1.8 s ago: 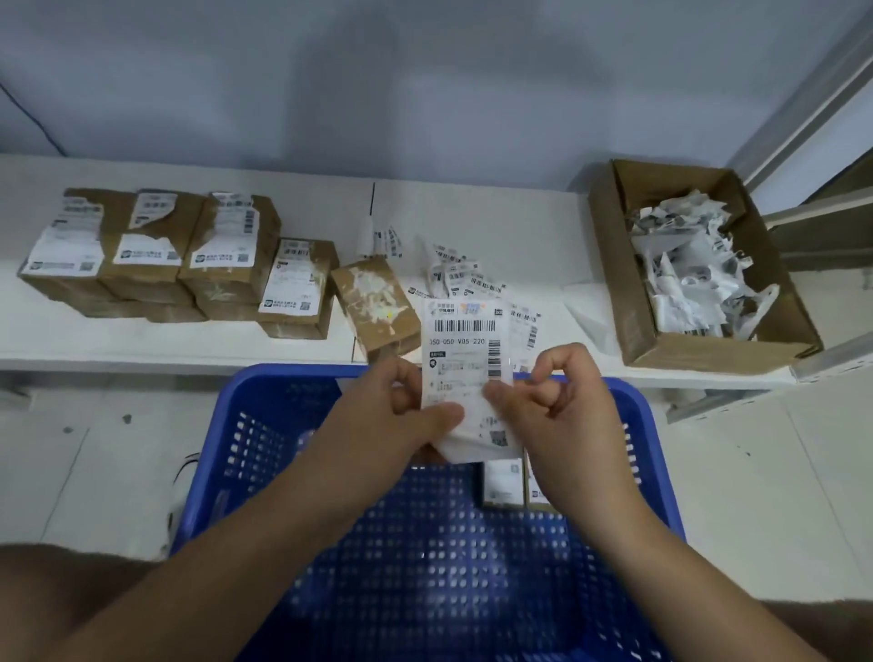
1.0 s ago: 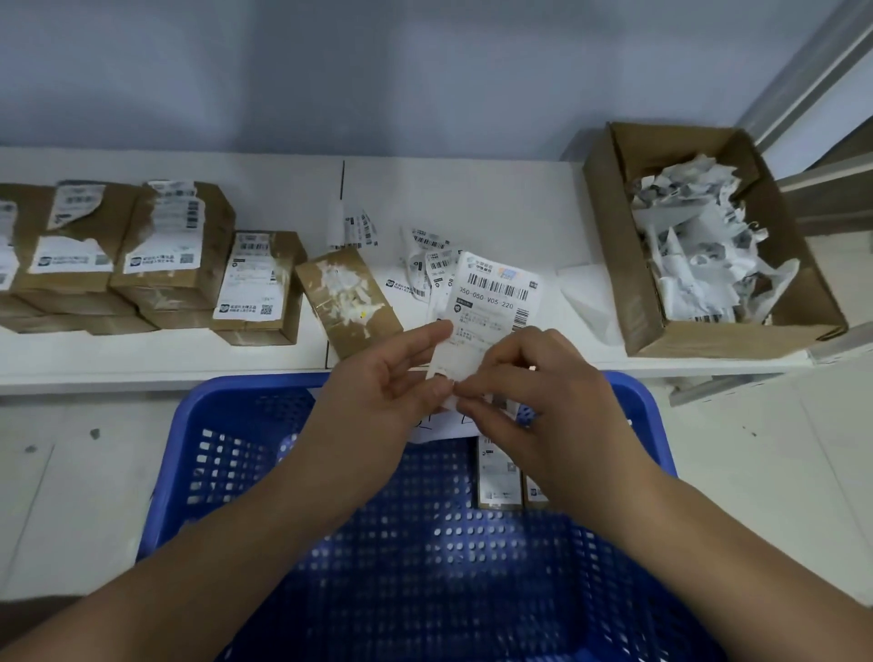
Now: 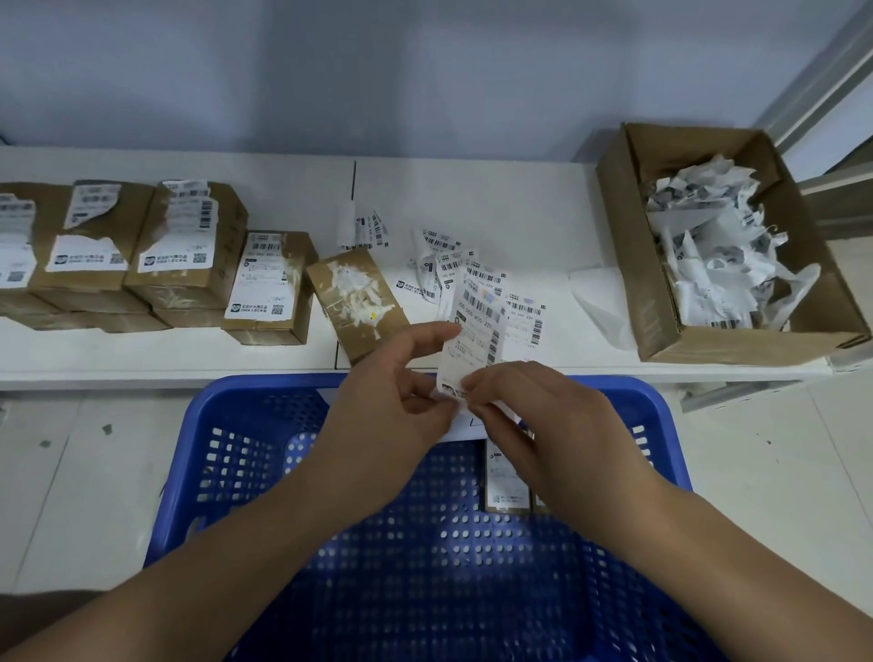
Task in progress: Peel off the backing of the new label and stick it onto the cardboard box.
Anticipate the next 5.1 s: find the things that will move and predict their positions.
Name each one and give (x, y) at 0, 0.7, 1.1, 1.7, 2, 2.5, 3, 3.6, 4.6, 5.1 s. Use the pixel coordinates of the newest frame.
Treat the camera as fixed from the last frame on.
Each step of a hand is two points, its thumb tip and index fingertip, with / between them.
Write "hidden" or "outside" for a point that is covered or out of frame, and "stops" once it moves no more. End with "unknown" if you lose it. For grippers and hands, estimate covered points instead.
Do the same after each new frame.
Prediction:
new white shipping label: (472, 338) (576, 304) (718, 328) (859, 356) (850, 352) (767, 261) (465, 356) (460, 350) (542, 319) (530, 306)
white label backing paper: hidden (459, 367) (576, 280) (699, 251) (702, 229) (690, 233) (678, 236) stops
small cardboard box: (359, 303) (359, 303) (359, 303) (359, 303) (359, 303) (359, 303) (359, 303) (359, 303) (356, 298) (438, 346)
left hand: (453, 403)/(458, 329) (409, 396)/(450, 350) (534, 298)/(580, 249) (677, 271)/(686, 254) (688, 256)/(692, 231) (665, 257)/(684, 251) (440, 382)/(459, 334) (442, 414)/(439, 316) (418, 317)/(325, 331) (508, 452)/(426, 335)
right hand: (482, 404)/(474, 399) (645, 297)/(644, 294) (778, 343)/(776, 343) outside outside (793, 334)/(768, 320) (485, 437)/(474, 417) (495, 447)/(473, 340) (561, 348)/(562, 275) (550, 349)/(565, 271)

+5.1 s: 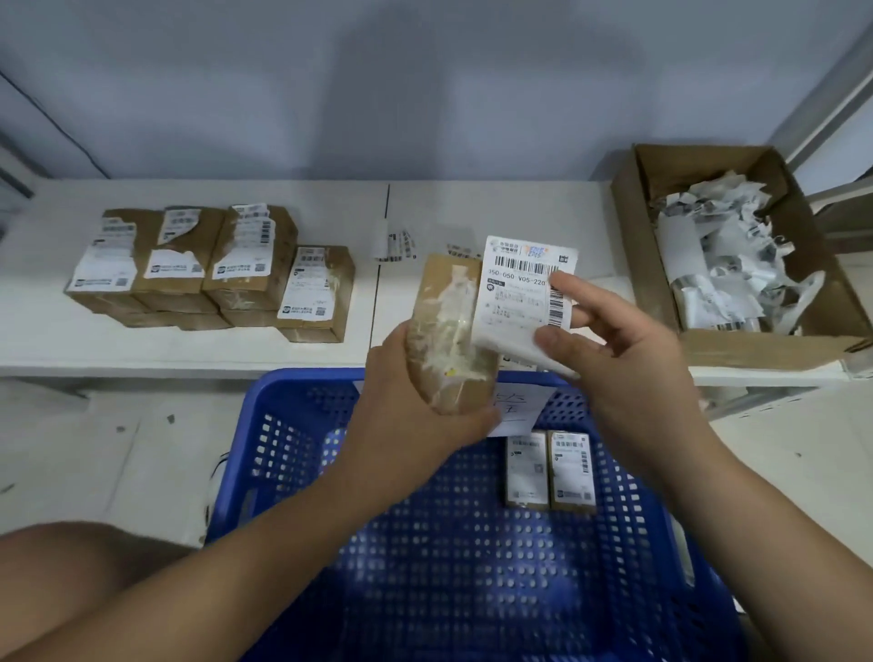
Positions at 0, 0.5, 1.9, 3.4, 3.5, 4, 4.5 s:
new white shipping label: (525, 300) (518, 309) (470, 362) (492, 414) (491, 413) (470, 377) (505, 333)
small cardboard box: (452, 334) (484, 363) (469, 376) (491, 420) (490, 414) (471, 383) (506, 340)
left hand: (506, 420)/(441, 325) (468, 369)/(441, 303) (429, 316)/(443, 292) (458, 359)/(473, 337) (450, 365)/(467, 340) (455, 327)/(432, 300) (489, 397)/(494, 324)
right hand: (542, 335)/(553, 272) (535, 376)/(538, 286) (498, 411)/(493, 328) (531, 342)/(531, 299) (524, 342)/(524, 296) (462, 438)/(495, 304) (488, 384)/(514, 299)

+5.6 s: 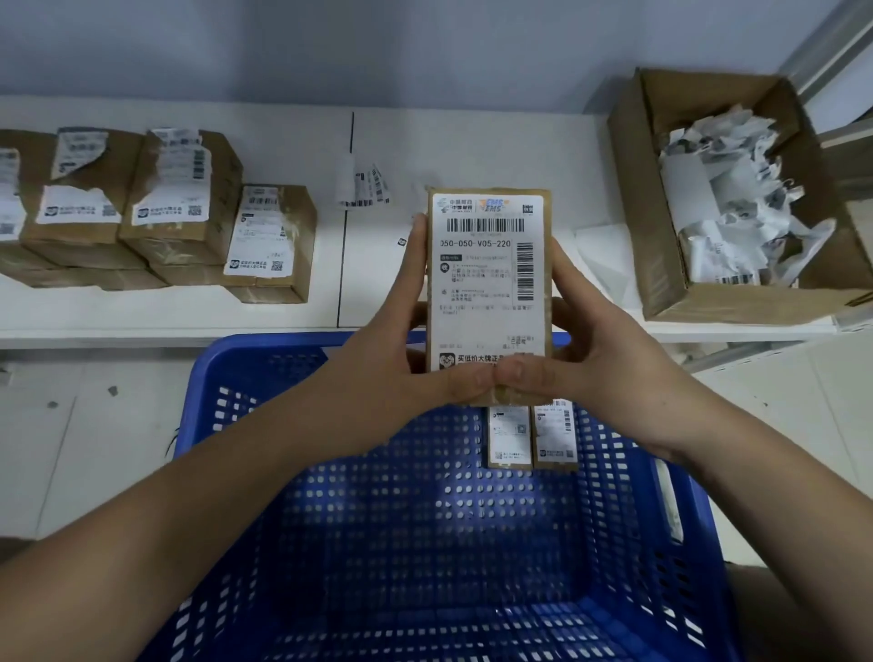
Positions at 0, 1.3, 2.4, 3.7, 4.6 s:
new white shipping label: (487, 284) (488, 407) (486, 419) (499, 289) (501, 336)
small cardboard box: (488, 293) (489, 413) (485, 424) (500, 296) (496, 333)
left hand: (504, 369)/(430, 199) (472, 321)/(495, 299) (471, 321)/(492, 309) (479, 380)/(446, 196) (434, 415)/(366, 249)
right hand: (503, 371)/(526, 216) (528, 303)/(515, 310) (501, 319)/(502, 327) (530, 388)/(533, 214) (476, 427)/(530, 254)

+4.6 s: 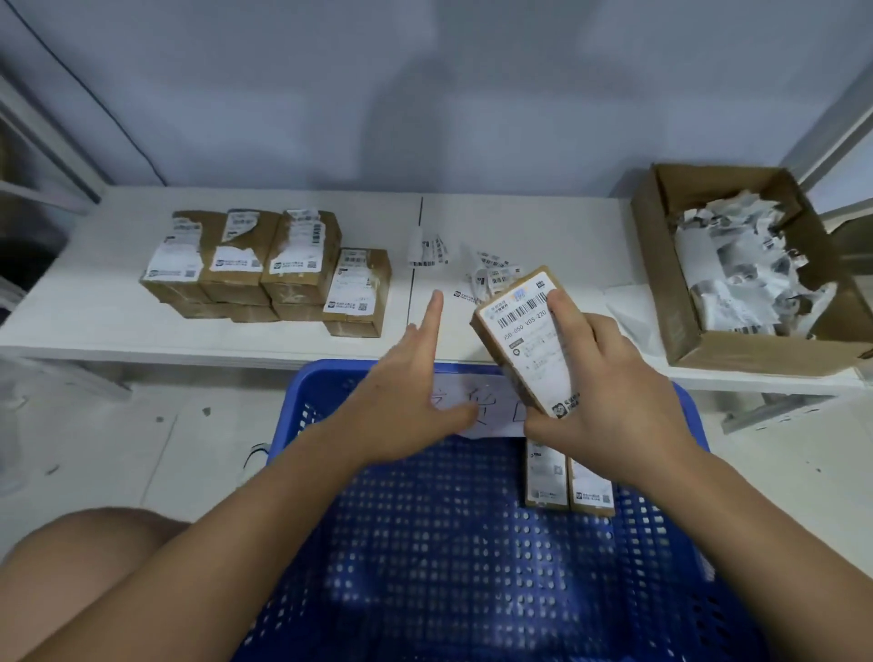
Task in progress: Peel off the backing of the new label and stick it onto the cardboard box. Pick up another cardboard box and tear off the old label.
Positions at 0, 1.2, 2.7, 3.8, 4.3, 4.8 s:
new white shipping label: (535, 344) (435, 286) (427, 292) stops
small cardboard box: (532, 347) (432, 298) stops
small taped cardboard box: (357, 291) (357, 281) (513, 325) (515, 351) (507, 362) (511, 343)
worn white shipping label: (352, 284) (351, 273) (504, 314) (516, 349) (513, 360) (518, 376)
left hand: (484, 407)/(443, 286) (378, 319)/(365, 278) (530, 415)/(517, 359) (496, 341)/(484, 270) (497, 360)/(491, 290) (512, 391)/(520, 319)
right hand: (516, 415)/(556, 291) (417, 327)/(452, 260) (545, 325)/(560, 277) (514, 419)/(518, 356) (519, 386)/(516, 365) (518, 345)/(527, 358)

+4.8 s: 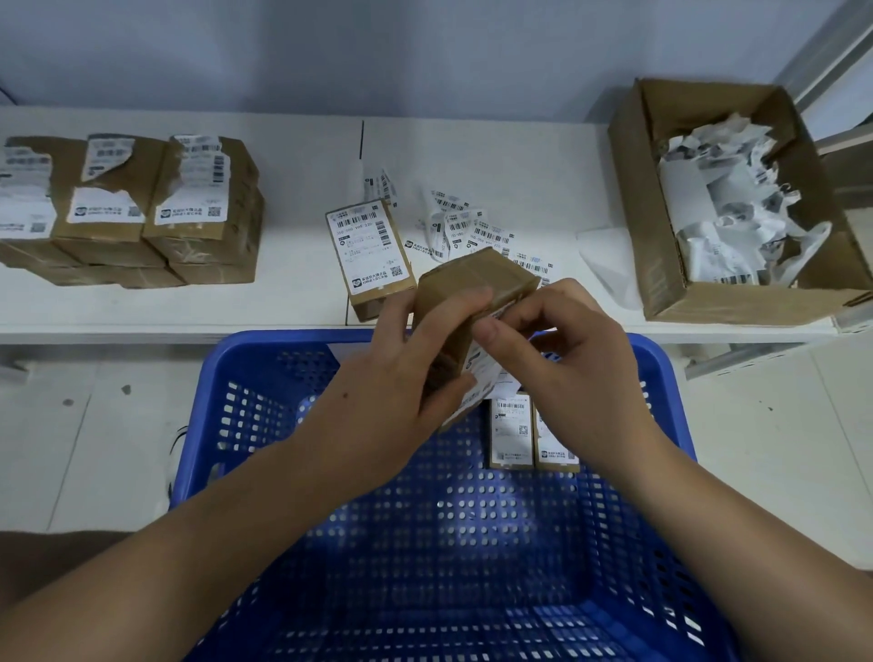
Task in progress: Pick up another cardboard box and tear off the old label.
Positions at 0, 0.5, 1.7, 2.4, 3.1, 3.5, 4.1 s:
small taped cardboard box: (471, 321) (474, 314) (494, 403) (498, 418) (468, 378) (483, 392) (489, 405)
worn white shipping label: (480, 369) (488, 362) (502, 410) (506, 425) (477, 400) (493, 400) (499, 409)
left hand: (474, 379)/(483, 286) (483, 378)/(486, 282) (482, 384)/(493, 293) (466, 323)/(490, 312) (427, 293)/(448, 284) (470, 323)/(474, 295) (472, 333)/(480, 313)
right hand: (481, 324)/(492, 337) (490, 321)/(497, 330) (527, 322)/(515, 328) (505, 335)/(491, 326) (509, 343)/(507, 356) (503, 334)/(488, 310) (489, 355)/(483, 336)

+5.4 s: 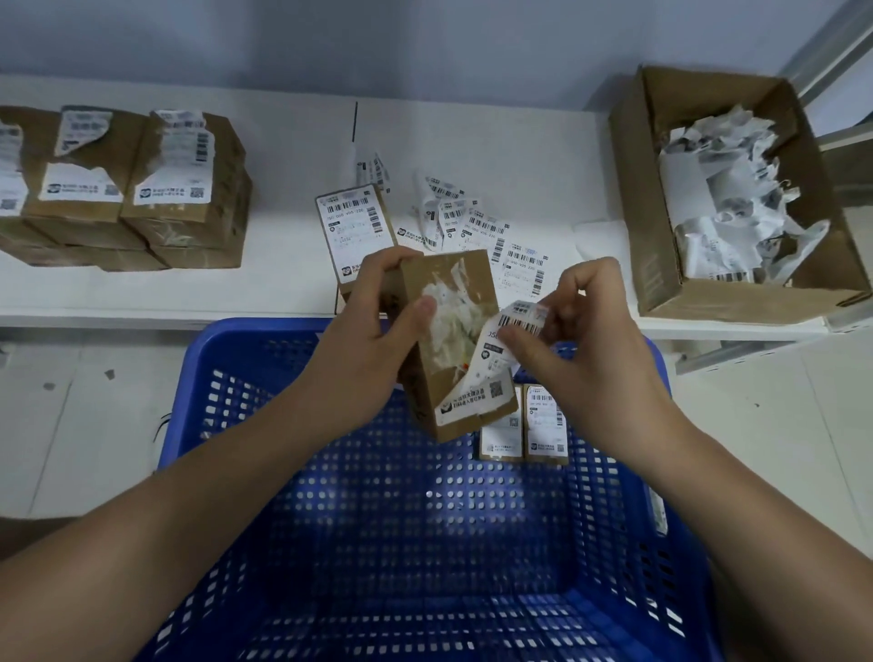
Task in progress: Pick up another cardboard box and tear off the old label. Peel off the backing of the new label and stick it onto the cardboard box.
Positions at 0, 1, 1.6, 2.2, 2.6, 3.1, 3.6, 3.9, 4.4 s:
small taped cardboard box: (453, 341) (418, 297) (508, 346) (543, 368) (530, 372) (508, 363) (448, 320) (446, 297) (356, 244)
worn white shipping label: (491, 366) (471, 363) (613, 311) (724, 248) (693, 205) (689, 192) (687, 201) stops
left hand: (428, 291)/(423, 254) (406, 267)/(380, 221) (491, 309)/(485, 245) (530, 321)/(538, 245) (515, 331)/(514, 256) (489, 320)/(484, 244) (440, 296)/(415, 243) (415, 311)/(391, 230) (312, 326)/(323, 270)
right hand: (502, 332)/(556, 311) (504, 370)/(506, 375) (640, 327)/(651, 301) (731, 266)/(747, 268) (708, 244)/(693, 239) (706, 253)/(684, 245) (401, 411)/(490, 264) (422, 367)/(487, 246) (332, 293)/(379, 215)

